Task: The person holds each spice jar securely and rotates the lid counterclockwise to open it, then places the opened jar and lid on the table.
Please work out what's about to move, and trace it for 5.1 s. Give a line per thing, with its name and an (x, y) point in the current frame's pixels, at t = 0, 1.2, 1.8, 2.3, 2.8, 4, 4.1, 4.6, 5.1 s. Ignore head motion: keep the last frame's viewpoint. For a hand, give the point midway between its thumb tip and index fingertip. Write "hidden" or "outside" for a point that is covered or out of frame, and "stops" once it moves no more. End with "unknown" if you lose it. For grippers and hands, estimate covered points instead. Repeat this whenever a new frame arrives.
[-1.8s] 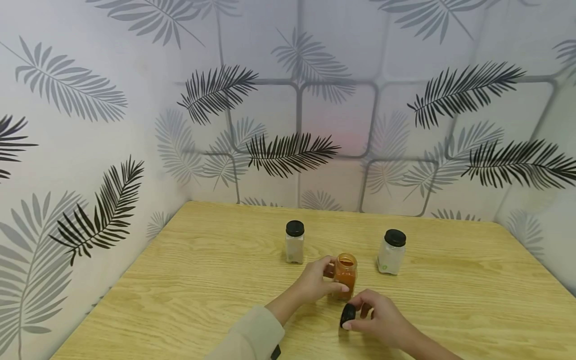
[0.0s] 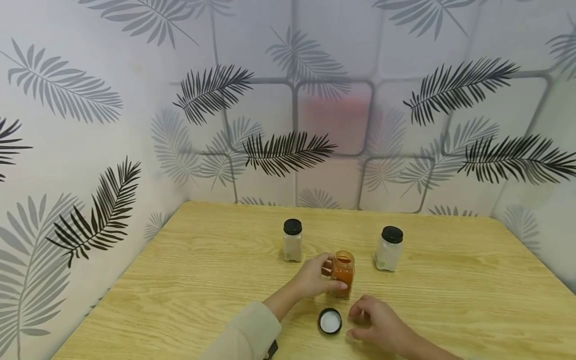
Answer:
left hand: (340, 265) (318, 287) (325, 292) (332, 294) (328, 284) (291, 245) (289, 243) (288, 236) (292, 234)
right hand: (344, 315) (345, 315) (345, 315) (351, 309) (357, 290) (338, 246) (334, 243) (316, 235) (302, 226)

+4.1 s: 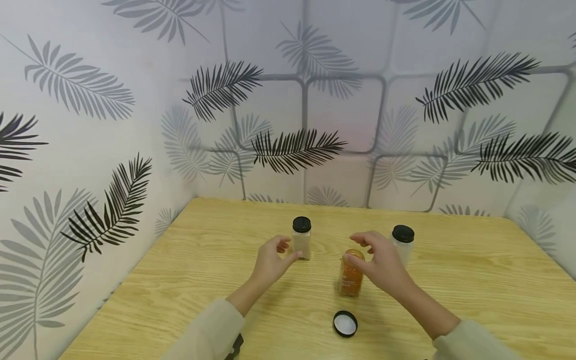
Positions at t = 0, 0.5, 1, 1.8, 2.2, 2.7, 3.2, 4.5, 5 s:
right hand: (343, 242) (325, 234) (310, 224) (299, 222) (301, 221) (297, 225) (297, 224) (295, 224) (294, 220)

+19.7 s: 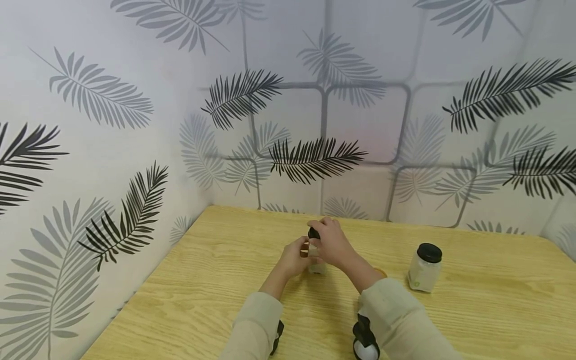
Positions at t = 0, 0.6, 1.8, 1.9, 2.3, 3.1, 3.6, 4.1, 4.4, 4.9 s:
black jar lid with white liner: (315, 233) (322, 238) (321, 282) (319, 283) (318, 290) stops
right hand: (309, 229) (315, 234) (312, 276) (312, 277) (311, 281) (313, 281) (314, 285) (315, 284) (315, 276) (312, 272)

